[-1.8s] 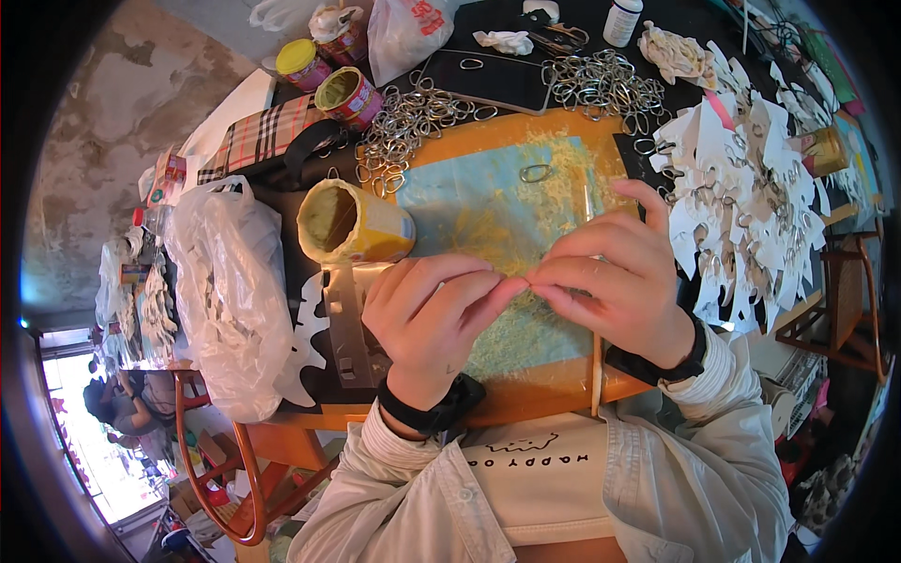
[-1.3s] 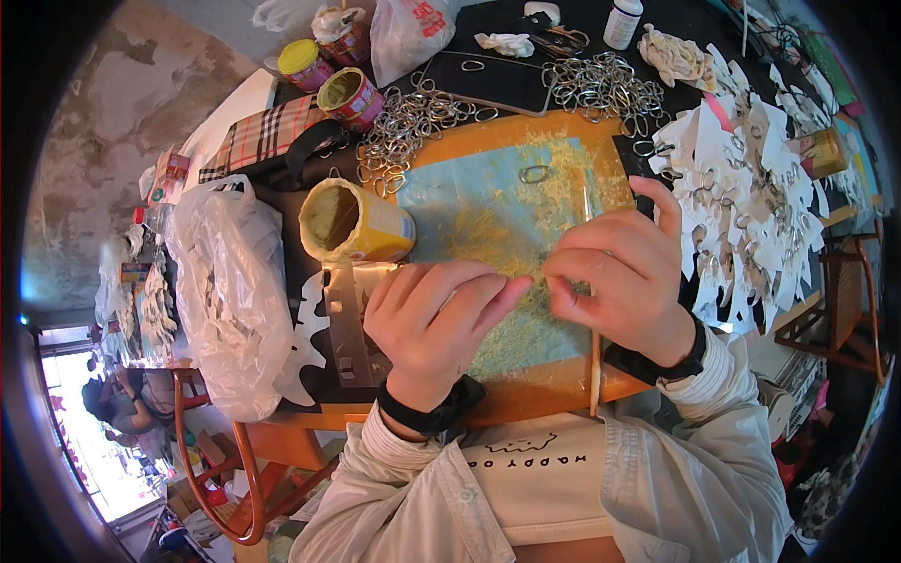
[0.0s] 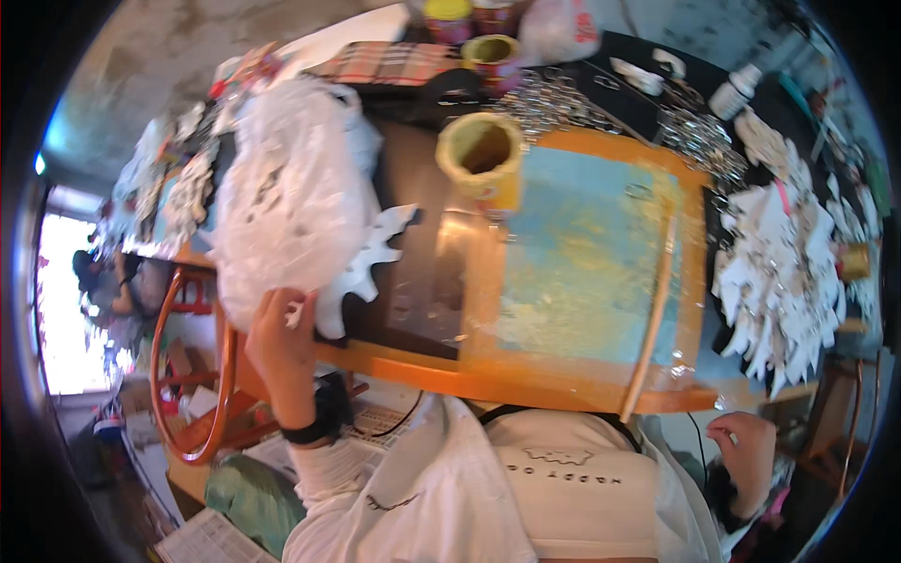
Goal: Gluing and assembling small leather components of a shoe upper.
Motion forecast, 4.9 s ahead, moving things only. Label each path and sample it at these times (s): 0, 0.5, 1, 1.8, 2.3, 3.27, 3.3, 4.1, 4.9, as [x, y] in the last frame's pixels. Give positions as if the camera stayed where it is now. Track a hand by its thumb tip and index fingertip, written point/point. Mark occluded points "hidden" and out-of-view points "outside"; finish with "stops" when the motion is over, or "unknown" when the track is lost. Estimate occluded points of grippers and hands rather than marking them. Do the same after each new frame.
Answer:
yellow and red glue can: [483, 162] [483, 162] [483, 162] [483, 162] [483, 162] [498, 201] [499, 201] [452, 178] [479, 183]
wooden-handled glue brush: [656, 307] [656, 307] [722, 347] [776, 302] [719, 317] [701, 366] [697, 370] [595, 373] [603, 364]
white scalloped leather piece: [360, 267] [548, 379] [591, 293] [593, 345] [613, 325] stops
left hand: [311, 295]/[295, 301] [559, 326]/[550, 310] [546, 260]/[569, 229] [579, 331]/[575, 326] [547, 322]/[541, 307] [496, 212]/[491, 153] [491, 207]/[488, 150] [448, 168]/[431, 128] [460, 184]/[471, 137]
right hand: [719, 426]/[719, 414] [663, 357]/[653, 337] [696, 298]/[702, 284] [786, 356]/[766, 323] [674, 347]/[683, 335] [738, 432]/[753, 388] [730, 440]/[748, 394] [580, 385]/[599, 366] [586, 343]/[599, 340]

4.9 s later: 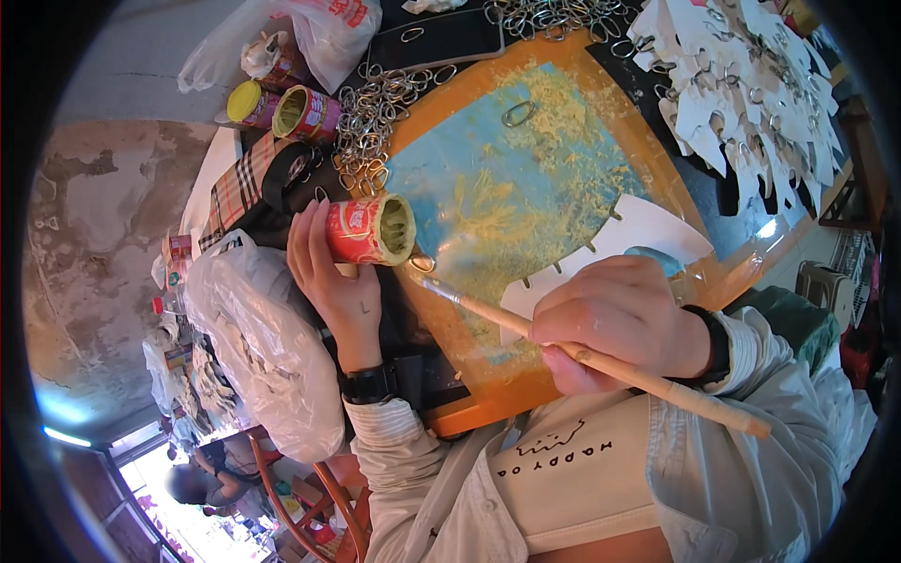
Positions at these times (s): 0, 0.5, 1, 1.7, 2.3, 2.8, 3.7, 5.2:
yellow and red glue can: [369, 231] [370, 230] [361, 252] [387, 254] [372, 250] [369, 239] [323, 232] [323, 232]
wooden-handled glue brush: [577, 352] [578, 347] [601, 319] [559, 342] [531, 190] [528, 147] [697, 249] [660, 341]
left hand: [361, 241]/[327, 203] [356, 245]/[328, 202] [375, 244]/[310, 220] [392, 248]/[338, 216] [408, 251]/[338, 218] [397, 244]/[337, 215] [479, 331]/[464, 321] [514, 306]/[503, 297]
right hand: [548, 336]/[553, 334] [548, 332]/[552, 330] [580, 334]/[578, 298] [488, 315]/[500, 312] [582, 131]/[572, 169] [586, 99]/[579, 134] [735, 247]/[710, 223] [655, 339]/[654, 327]

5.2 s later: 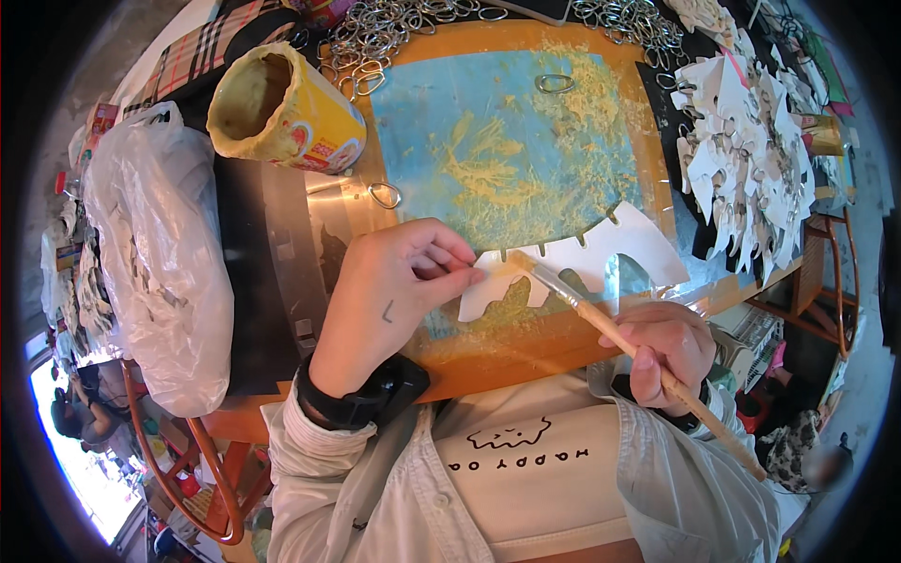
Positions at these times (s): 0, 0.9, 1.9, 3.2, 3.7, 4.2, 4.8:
wooden-handled glue brush: [633, 350] [653, 336] [660, 347] [671, 342] [679, 340] [676, 353] [665, 337]
right hand: [630, 348]/[629, 336] [651, 326]/[645, 317] [666, 343]/[659, 329] [664, 327]/[658, 321] [672, 331]/[666, 325] [666, 327]/[659, 320] [663, 322]/[652, 318]

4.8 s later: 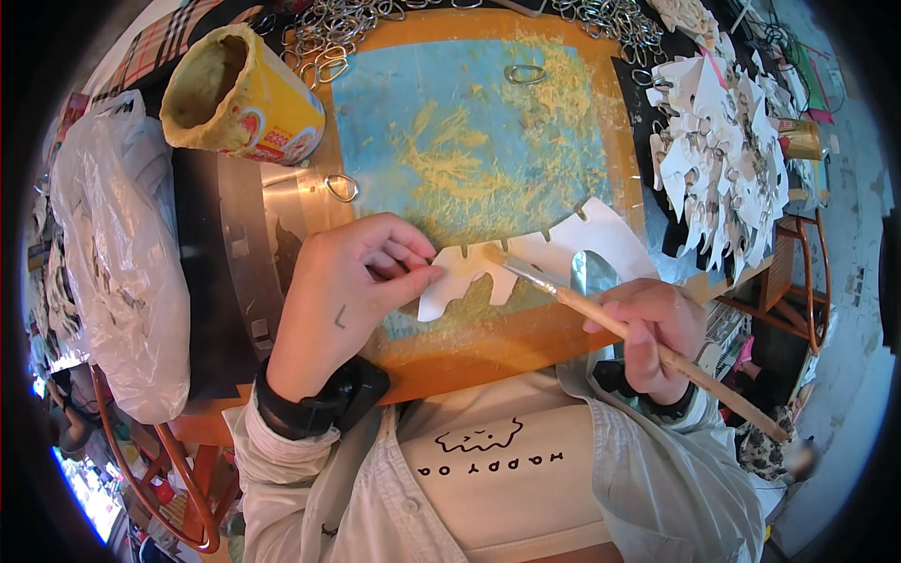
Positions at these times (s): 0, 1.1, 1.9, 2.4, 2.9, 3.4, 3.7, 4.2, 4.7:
wooden-handled glue brush: [636, 338] [613, 340] [596, 314] [625, 336] [625, 283] [684, 234] [824, 162] hidden outside
white scalloped leather piece: [538, 251] [525, 215] [528, 217] [524, 213] [517, 201] [522, 186] [519, 190] [493, 213] [485, 213]
left hand: [432, 273]/[422, 259] [436, 273]/[406, 264] [438, 275]/[406, 260] [433, 278]/[404, 261] [433, 274]/[405, 259] [442, 272]/[429, 230] [433, 240]/[434, 224] [407, 255]/[422, 226] [400, 262]/[427, 224]
right hand: [635, 322]/[622, 318] [611, 336]/[612, 323] [591, 336]/[598, 307] [619, 334]/[626, 323] [617, 287]/[616, 261] [678, 230]/[678, 205] unknown

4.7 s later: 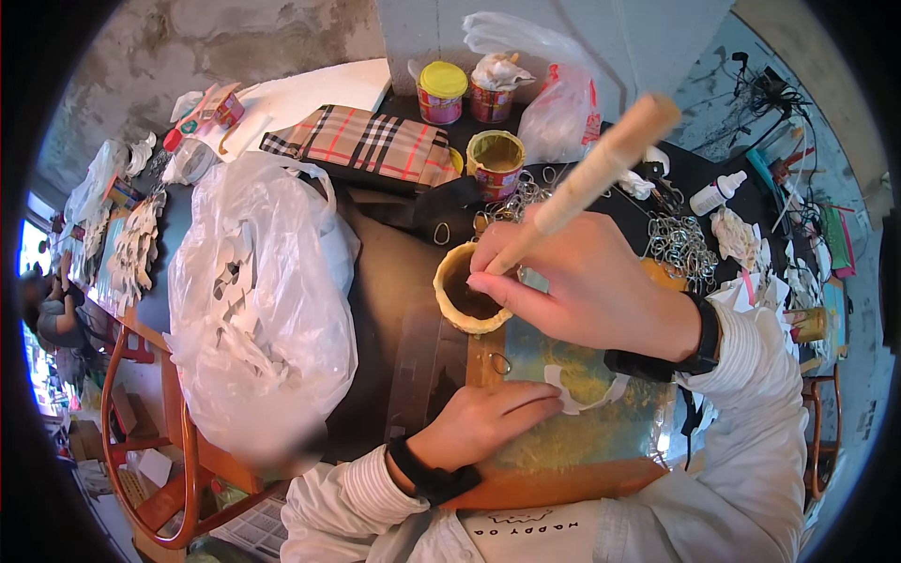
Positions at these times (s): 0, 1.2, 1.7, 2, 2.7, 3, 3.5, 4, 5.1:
wooden-handled glue brush: [570, 201] [685, 457] [670, 470] [667, 463] [681, 438] [674, 436] [674, 458] [681, 454] [668, 452]
white scalloped leather piece: [588, 403] [588, 386] [584, 397] [584, 397] [583, 402] [584, 403] [584, 411] [582, 417] [572, 420]
left hand: [527, 419]/[555, 402] [504, 413]/[523, 411] [503, 421]/[524, 421] [504, 422]/[523, 424] [506, 420]/[523, 425] [505, 423]/[522, 426] [499, 426]/[518, 427] [495, 429]/[516, 430] [493, 429]/[515, 436]
right hand: [482, 286]/[499, 270] [691, 474]/[694, 447] [663, 480]/[665, 456] [662, 479]/[663, 454] [707, 436]/[684, 430] [688, 439]/[673, 425] [680, 468]/[678, 447] [698, 463]/[687, 446] [674, 456]/[664, 443]

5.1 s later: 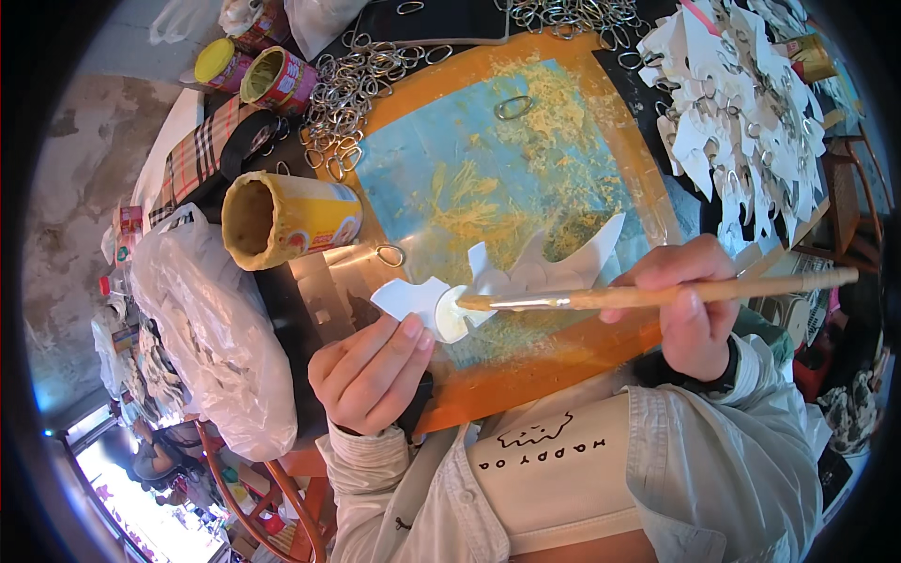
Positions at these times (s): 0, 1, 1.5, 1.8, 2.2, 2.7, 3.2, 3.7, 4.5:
wooden-handled glue brush: [659, 294] outside [224, 78] outside outside [702, 270] [640, 333] [651, 340] [640, 326]
white scalloped leather piece: [507, 283] [518, 287] [504, 282] [502, 285] [511, 289] [504, 268] stops
left hand: [411, 336]/[423, 339] [434, 323]/[441, 309] [441, 314]/[444, 301] [437, 309]/[442, 295] [436, 313]/[440, 300] [412, 308]/[415, 304] [403, 292]/[410, 302] stops
right hand: [672, 299]/[647, 279] [174, 161]/[202, 148] [234, 200]/[250, 180] [193, 30]/[216, 47] outside [720, 266]/[701, 242] [597, 327]/[600, 305] [591, 337]/[590, 318] [589, 320]/[584, 310]

